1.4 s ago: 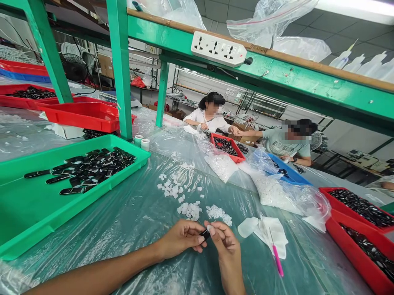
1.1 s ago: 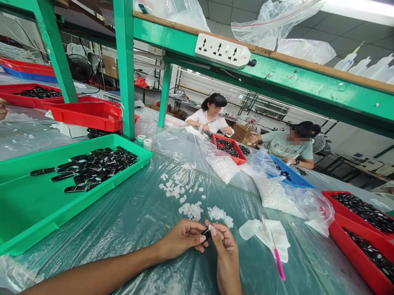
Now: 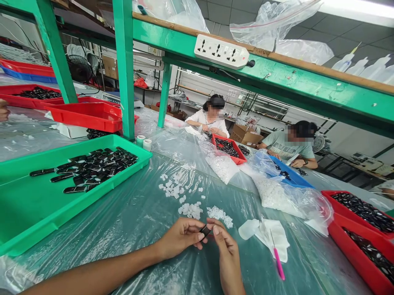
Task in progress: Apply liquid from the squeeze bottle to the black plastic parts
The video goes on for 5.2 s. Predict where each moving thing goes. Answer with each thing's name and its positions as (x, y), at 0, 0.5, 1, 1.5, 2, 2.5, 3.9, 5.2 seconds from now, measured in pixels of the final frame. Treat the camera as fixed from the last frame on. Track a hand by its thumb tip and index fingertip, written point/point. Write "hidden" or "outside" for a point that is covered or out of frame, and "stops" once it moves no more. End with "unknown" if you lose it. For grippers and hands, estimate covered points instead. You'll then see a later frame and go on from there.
translucent squeeze bottle: (248, 229) (248, 229) (248, 229) (248, 229) (248, 229) (248, 229) (248, 229) (227, 231)
white wiping cloth: (274, 237) (274, 237) (274, 237) (270, 234) (270, 235) (275, 234) (271, 229) (270, 232)
left hand: (206, 235)/(212, 232) (206, 234)/(209, 231) (206, 233)/(209, 230) (205, 232)/(208, 229) (207, 233)/(208, 230) (202, 221)/(207, 224) (205, 231)/(206, 227) (206, 236)/(208, 229)
right hand: (215, 228)/(207, 223) (234, 224)/(232, 209) (290, 234)/(293, 222) (276, 235)/(279, 233) (279, 234)/(281, 234) (290, 231)/(292, 228) (262, 234)/(260, 220) (236, 224)/(226, 224)

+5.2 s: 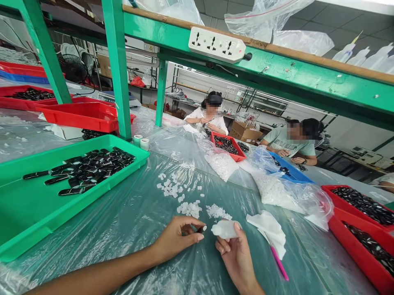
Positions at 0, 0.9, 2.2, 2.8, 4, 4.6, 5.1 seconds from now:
translucent squeeze bottle: (226, 229) (231, 235) (230, 238) (230, 240) (231, 222) stops
right hand: (235, 222)/(225, 222) (233, 230)/(228, 229) (231, 234)/(229, 233) (232, 234)/(229, 234) (234, 224)/(229, 215) stops

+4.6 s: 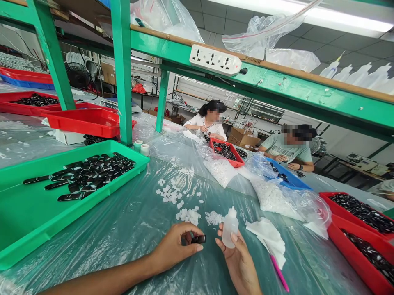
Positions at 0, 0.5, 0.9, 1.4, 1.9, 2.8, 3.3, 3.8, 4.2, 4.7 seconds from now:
translucent squeeze bottle: (230, 229) (230, 229) (230, 230) (230, 230) (228, 230) (227, 230) (227, 233) (225, 241) stops
left hand: (202, 247)/(205, 239) (202, 249)/(205, 240) (202, 248)/(206, 241) (202, 248)/(207, 241) (203, 248)/(206, 242) (203, 246)/(205, 237) (203, 244)/(205, 233) (200, 240)/(202, 231) stops
right hand: (232, 230)/(227, 222) (232, 230)/(227, 222) (232, 231)/(227, 222) (232, 231)/(227, 222) (231, 231)/(226, 222) (228, 231)/(226, 221) (232, 231)/(223, 225) (227, 235)/(220, 231) (224, 238)/(221, 233) (224, 237)/(222, 233)

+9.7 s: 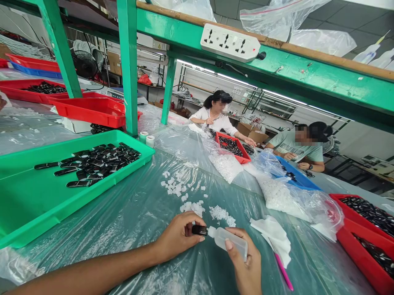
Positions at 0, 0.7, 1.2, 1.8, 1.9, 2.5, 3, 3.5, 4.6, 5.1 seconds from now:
right hand: (227, 237)/(227, 233) (237, 229)/(230, 225) (231, 234)/(229, 229) (231, 235)/(229, 231) (231, 234)/(230, 230) (229, 237)/(230, 232) (226, 238)/(229, 234) (231, 235)/(228, 231) (238, 229)/(229, 226) (231, 234)/(230, 230)

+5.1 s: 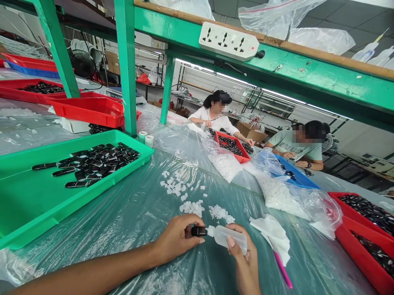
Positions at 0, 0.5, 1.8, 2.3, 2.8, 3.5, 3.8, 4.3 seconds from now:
translucent squeeze bottle: (229, 238) (228, 242) (242, 231) stops
pink-handled needle tool: (281, 267) (281, 267) (281, 267) (281, 267) (287, 270) (299, 244) (280, 247) (247, 255)
right hand: (230, 234)/(229, 230) (226, 239)/(229, 234) (236, 235)/(234, 224) (275, 248)/(276, 252) (284, 259)/(285, 260) (296, 235)/(287, 225) (263, 238)/(259, 231) (235, 248)/(227, 248)

